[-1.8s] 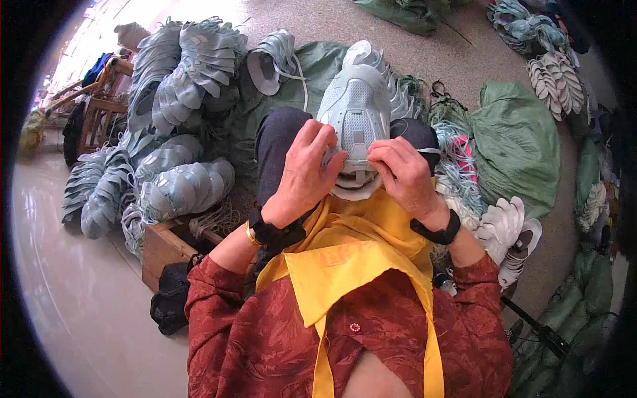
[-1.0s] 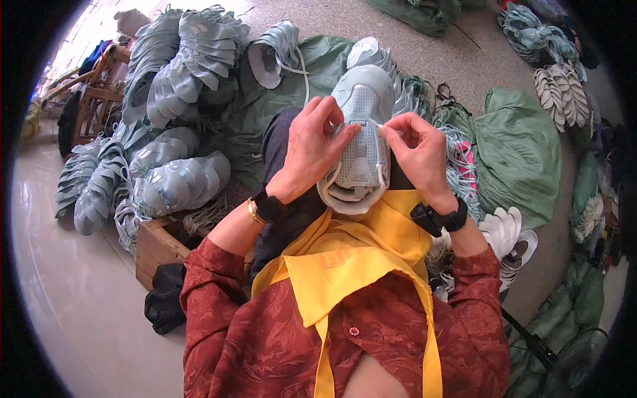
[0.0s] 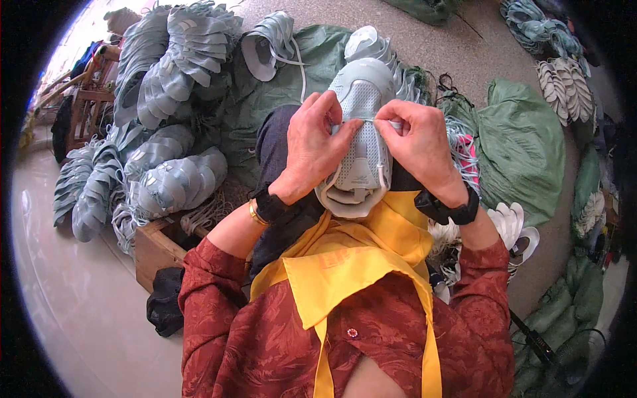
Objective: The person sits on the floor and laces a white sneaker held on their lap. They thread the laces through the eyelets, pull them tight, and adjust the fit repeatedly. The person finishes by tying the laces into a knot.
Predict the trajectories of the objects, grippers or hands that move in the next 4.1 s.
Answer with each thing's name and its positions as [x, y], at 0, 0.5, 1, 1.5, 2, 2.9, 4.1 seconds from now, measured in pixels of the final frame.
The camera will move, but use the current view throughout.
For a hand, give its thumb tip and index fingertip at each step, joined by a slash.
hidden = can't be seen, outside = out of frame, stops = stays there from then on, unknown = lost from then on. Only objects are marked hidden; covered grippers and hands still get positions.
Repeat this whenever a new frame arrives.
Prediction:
pale blue-white shoelace: [371, 120] [361, 121] [356, 122] [356, 119] [348, 118] [359, 124] [373, 120]
left hand: [357, 122]/[335, 120] [354, 120]/[336, 118] [346, 126]/[336, 119] [350, 115]/[346, 112] [299, 111]/[297, 114] [345, 145]/[338, 131] [343, 127]/[336, 122]
right hand: [381, 121]/[382, 117] [366, 122]/[367, 116] [367, 122]/[374, 117] [365, 117]/[371, 113] [368, 131]/[372, 115] [379, 136]/[379, 123] [376, 124]/[376, 118]

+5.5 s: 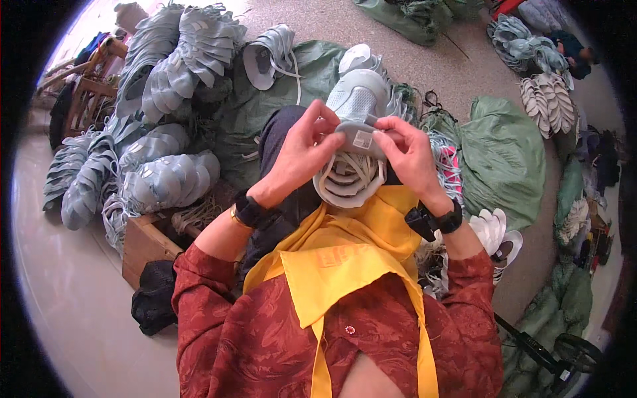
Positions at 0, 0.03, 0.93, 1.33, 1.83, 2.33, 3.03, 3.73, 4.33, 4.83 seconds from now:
pale blue-white shoelace: [368, 119] [368, 119] [354, 120] stops
left hand: [343, 138]/[336, 128] [342, 142]/[335, 130] [318, 123]/[318, 115] [317, 121]/[313, 115] [308, 123]/[307, 118] [276, 122]/[270, 116] [211, 111]/[204, 112] [63, 158]/[62, 159] [74, 149]/[73, 152] [104, 119]/[104, 123]
right hand: [375, 136]/[374, 130] [375, 140]/[375, 132] [383, 128]/[382, 120] [389, 129]/[389, 125] [407, 147]/[408, 144] [429, 152]/[429, 149] [457, 170]/[455, 164] [512, 198]/[510, 192] [522, 203]/[521, 203] [521, 176]/[518, 172]

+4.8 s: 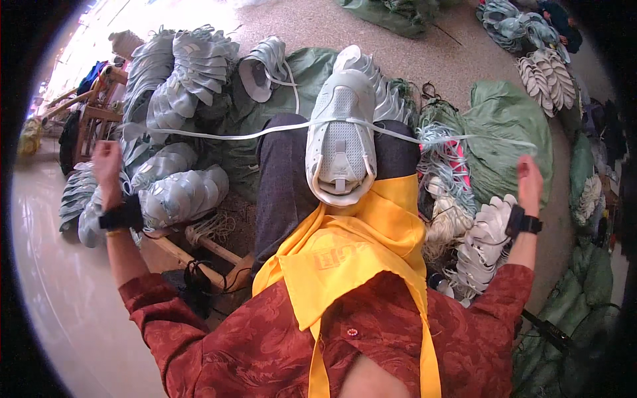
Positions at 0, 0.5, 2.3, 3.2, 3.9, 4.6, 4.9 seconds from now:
left hand: [116, 140]/[116, 145] [285, 159]/[283, 163] [320, 117]/[317, 117] [326, 120]/[319, 119] [328, 118]/[318, 118] [351, 134]/[331, 112] [351, 133]/[330, 114]
right hand: [528, 159]/[524, 155] [384, 138]/[381, 132] [363, 120]/[365, 117] [361, 118]/[371, 117] [362, 135]/[367, 116] [370, 129]/[368, 123] [368, 130]/[370, 125]

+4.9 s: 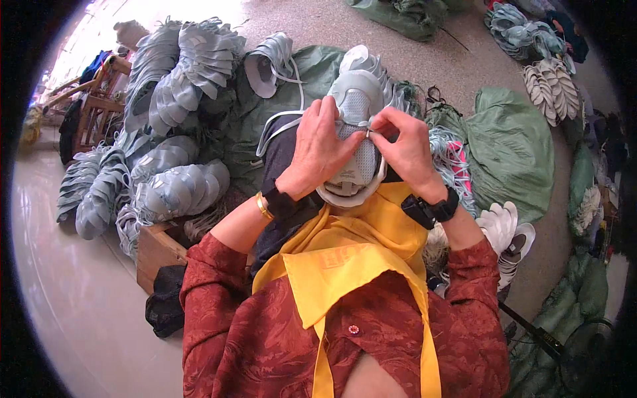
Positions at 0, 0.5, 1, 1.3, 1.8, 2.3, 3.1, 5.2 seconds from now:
pale blue-white shoelace: [360, 124] [349, 121] [334, 122] [335, 124] [344, 131] [377, 140] [377, 112] [373, 108]
left hand: [357, 135]/[336, 114] [333, 135]/[330, 119] [329, 129]/[327, 118] [329, 127]/[328, 119] [329, 127]/[325, 122] [361, 154]/[364, 146] [372, 125]/[370, 127] [331, 123]/[321, 109]
right hand: [374, 132]/[376, 127] [365, 133]/[368, 129] [341, 131]/[344, 124] [342, 129]/[346, 124] [357, 141]/[363, 138] [401, 157]/[405, 156] [388, 95]/[374, 97] unknown

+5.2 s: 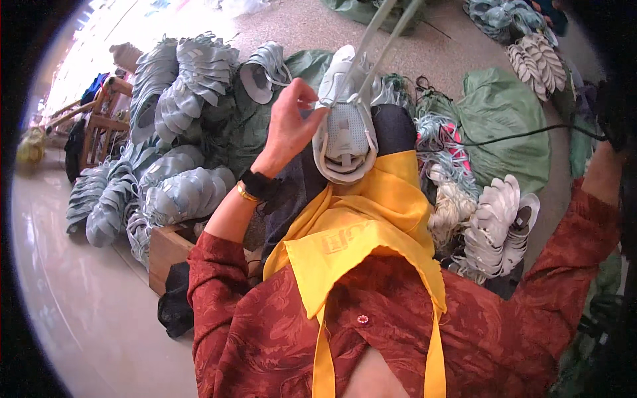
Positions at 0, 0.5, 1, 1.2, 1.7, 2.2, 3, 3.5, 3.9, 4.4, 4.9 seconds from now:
pale blue-white shoelace: [356, 85] [358, 87] [367, 84] [351, 123] [339, 114] [337, 116] [341, 113] stops
left hand: [324, 110]/[314, 98] [328, 97]/[320, 93] [337, 101]/[322, 97] [304, 139]/[289, 133] [222, 163]/[216, 165] [225, 124]/[220, 124] [326, 106]/[327, 106] [327, 103]/[325, 102] [321, 107]/[325, 95] [325, 118]/[318, 115] [298, 135]/[287, 139]

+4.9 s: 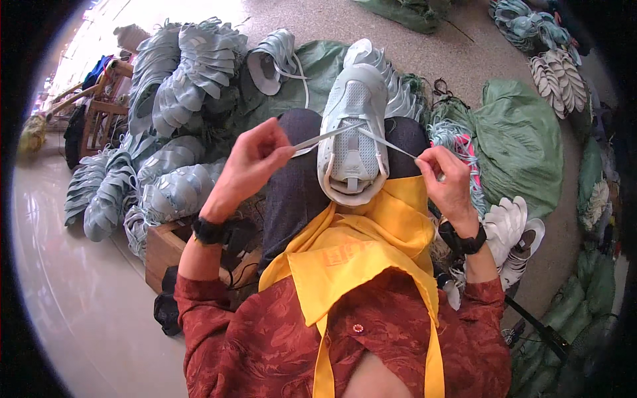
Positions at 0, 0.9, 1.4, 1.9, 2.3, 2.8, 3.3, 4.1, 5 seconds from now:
left hand: [301, 150]/[289, 153] [252, 165]/[244, 160] [223, 164]/[215, 164] [179, 156]/[172, 158] [135, 165]/[133, 171] [123, 176]/[121, 177] [110, 125]/[112, 126] [306, 140]/[300, 139] [318, 123]/[309, 126]
right hand: [419, 161]/[426, 161] [470, 163]/[471, 160] [481, 165]/[481, 161] [501, 167]/[501, 161] [527, 168]/[527, 164] [538, 176]/[537, 173] [539, 151]/[534, 153] [383, 114]/[380, 108] [381, 124]/[381, 119]

